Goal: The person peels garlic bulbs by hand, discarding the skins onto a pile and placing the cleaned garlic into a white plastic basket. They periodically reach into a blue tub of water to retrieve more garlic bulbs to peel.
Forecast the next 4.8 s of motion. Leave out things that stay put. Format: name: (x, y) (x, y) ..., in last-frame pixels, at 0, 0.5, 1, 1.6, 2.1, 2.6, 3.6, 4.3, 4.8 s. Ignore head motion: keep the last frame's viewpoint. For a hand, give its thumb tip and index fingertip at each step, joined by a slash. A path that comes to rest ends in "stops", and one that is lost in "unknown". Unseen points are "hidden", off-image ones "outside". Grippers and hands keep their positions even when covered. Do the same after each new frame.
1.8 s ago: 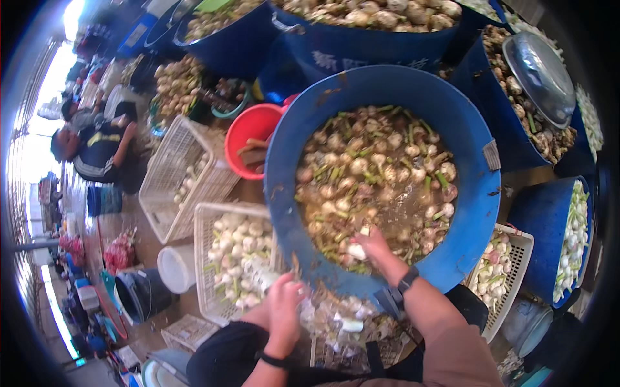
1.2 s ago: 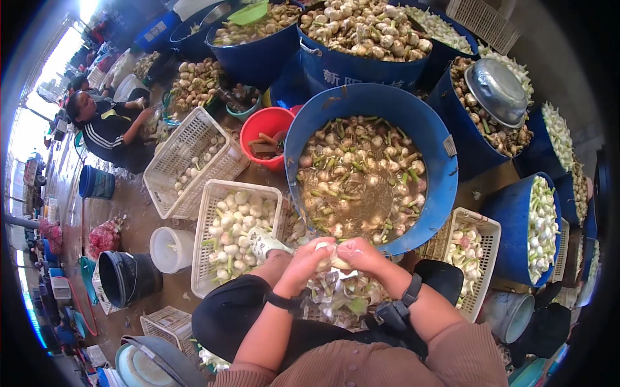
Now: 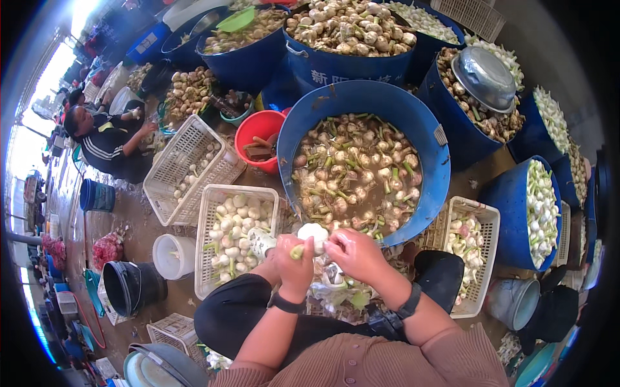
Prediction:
garlic bulb: (312, 237) (293, 245) (227, 251) hidden hidden hidden hidden hidden hidden
garlic bulb: hidden hidden hidden (330, 224) (327, 243) (336, 239) hidden hidden hidden
garlic bulb: hidden hidden hidden hidden hidden hidden (373, 196) (318, 240) (334, 253)
left hand: (305, 237)/(301, 245) (278, 234)/(292, 240) (223, 257)/(237, 253) (314, 228)/(316, 228) (316, 233)/(324, 226) (324, 246)/(326, 232) (236, 249)/(244, 249) (315, 228)/(318, 228) (327, 263)/(332, 238)
right hand: (333, 249)/(340, 248) (340, 265)/(349, 266) (338, 246)/(345, 242) (342, 224)/(343, 232) (339, 242)/(334, 253) (349, 233)/(342, 239) (371, 202)/(379, 197) (327, 251)/(331, 253) (344, 240)/(340, 245)

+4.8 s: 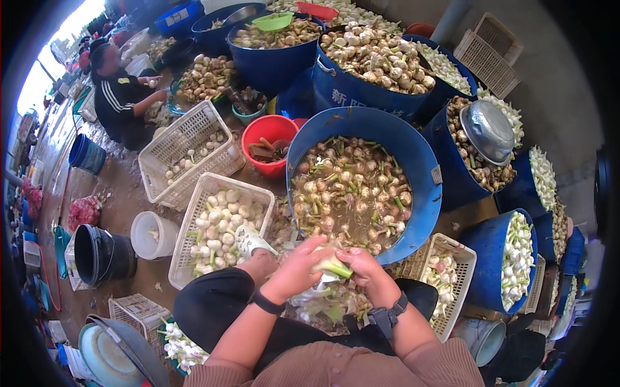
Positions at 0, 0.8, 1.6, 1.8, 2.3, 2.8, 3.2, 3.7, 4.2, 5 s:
garlic bulb: (326, 260) (313, 247) hidden hidden hidden hidden hidden hidden hidden hidden
garlic bulb: hidden hidden (381, 216) (352, 207) (316, 248) (319, 257) (318, 247) (313, 251) (301, 243) (309, 243)
left hand: (321, 268)/(330, 245) (297, 239)/(300, 247) (260, 236)/(266, 239) (288, 229)/(287, 229) (314, 238)/(316, 236) (324, 270)/(322, 242) (315, 249)/(317, 243) (298, 233)/(300, 237) (287, 231)/(294, 237) (300, 239)/(296, 246)
right hand: (336, 250)/(332, 255) (325, 261)/(329, 247) (364, 211)/(366, 217) (352, 214)/(348, 222) (323, 259)/(328, 262) (331, 255)/(330, 252) (344, 247)/(334, 245) (322, 255)/(324, 239) (330, 264)/(326, 255) (337, 262)/(343, 265)

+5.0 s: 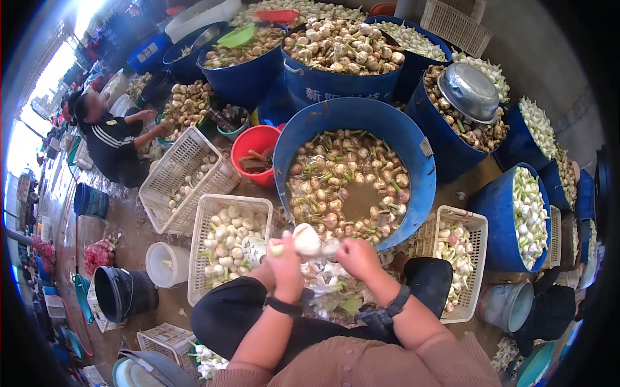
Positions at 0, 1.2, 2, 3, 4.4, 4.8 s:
garlic bulb: (306, 240) (300, 250) (474, 261) hidden hidden hidden
garlic bulb: hidden hidden hidden hidden (320, 243) (312, 233)
left hand: (297, 238)/(294, 245) (279, 235)/(299, 235) (285, 232)/(300, 233) (315, 239)/(322, 240) (328, 250)/(319, 228) (318, 243)/(305, 225)
right hand: (340, 254)/(347, 256) (323, 271)/(334, 276) (417, 199)/(395, 197) (324, 259)/(329, 262) (333, 251)/(341, 252) (341, 265)/(350, 266)

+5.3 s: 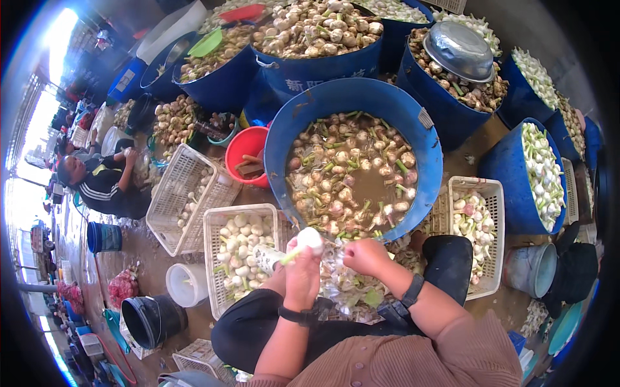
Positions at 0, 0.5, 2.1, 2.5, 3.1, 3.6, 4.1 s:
garlic bulb: (309, 241) (225, 268) hidden hidden hidden hidden hidden
garlic bulb: hidden hidden (343, 242) (306, 251) (324, 253) (494, 249) hidden
left hand: (311, 248)/(301, 237) (217, 271)/(242, 272) (329, 255)/(325, 239) (283, 240)/(286, 245) (293, 241)/(297, 243) (298, 248)/(298, 246) (312, 231)/(314, 231)
right hand: (344, 256)/(347, 254) (337, 211)/(340, 212) (349, 234)/(342, 236) (369, 272)/(374, 268) (333, 231)/(326, 234) (356, 200)/(350, 202) (325, 245)/(331, 246)

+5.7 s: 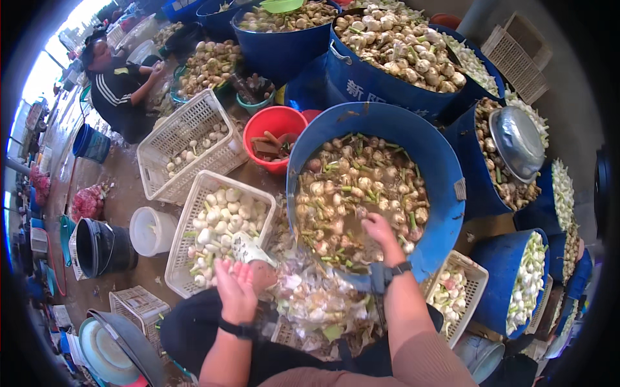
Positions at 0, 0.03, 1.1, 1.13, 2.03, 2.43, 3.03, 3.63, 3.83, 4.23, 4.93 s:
garlic bulb: hidden hidden (324, 279) (326, 282) (325, 303) (343, 313) (324, 306) (322, 307) (302, 316) (303, 316) (295, 302)
garlic bulb: hidden hidden (341, 321) (342, 322) (348, 329) (351, 332) hidden hidden hidden hidden (345, 356)
left hand: (216, 259)/(230, 259) (226, 258)/(237, 256) (327, 280)/(330, 272) (327, 282)/(331, 272) (323, 297)/(326, 293) (321, 322)/(342, 316) (317, 321)/(320, 321) (307, 308)/(307, 304) (285, 320)/(288, 318) (300, 327)/(294, 331) (284, 303)/(293, 298)
right hand: (361, 223)/(366, 214) (358, 230)/(363, 218) (332, 290)/(331, 291) (334, 287)/(330, 289) (326, 310)/(334, 292) (344, 295)/(342, 288) (338, 317)/(341, 313) (347, 309)/(353, 310) (354, 306)/(360, 307) (314, 329)/(323, 322) (342, 321)/(333, 328)

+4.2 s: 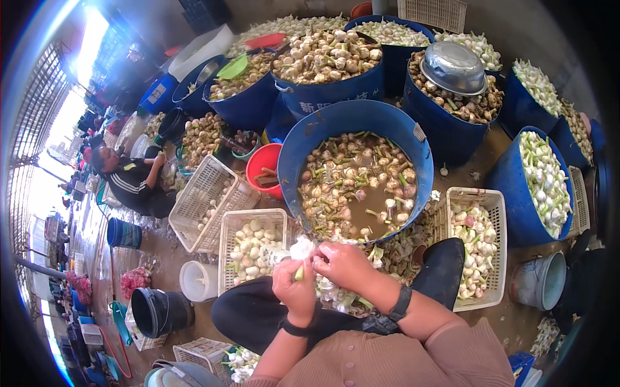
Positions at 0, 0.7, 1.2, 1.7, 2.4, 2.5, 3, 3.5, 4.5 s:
garlic bulb: hidden (359, 288) (344, 250) (325, 250) (323, 251) (329, 255) (314, 249) stops
left hand: (302, 261)/(298, 264) (289, 250)/(295, 246) (344, 246)/(344, 237) (332, 246)/(332, 243) (329, 250)/(329, 241) (336, 258)/(332, 245) (310, 258)/(310, 240) (320, 255)/(323, 248) (305, 251)/(310, 239)
right hand: (314, 260)/(325, 259) (338, 252)/(337, 264) (367, 227)/(365, 225) (336, 259)/(342, 264) (335, 253)/(334, 251) (339, 249)/(337, 248) (366, 240)/(364, 245) (328, 267)/(336, 266) (342, 255)/(341, 250)

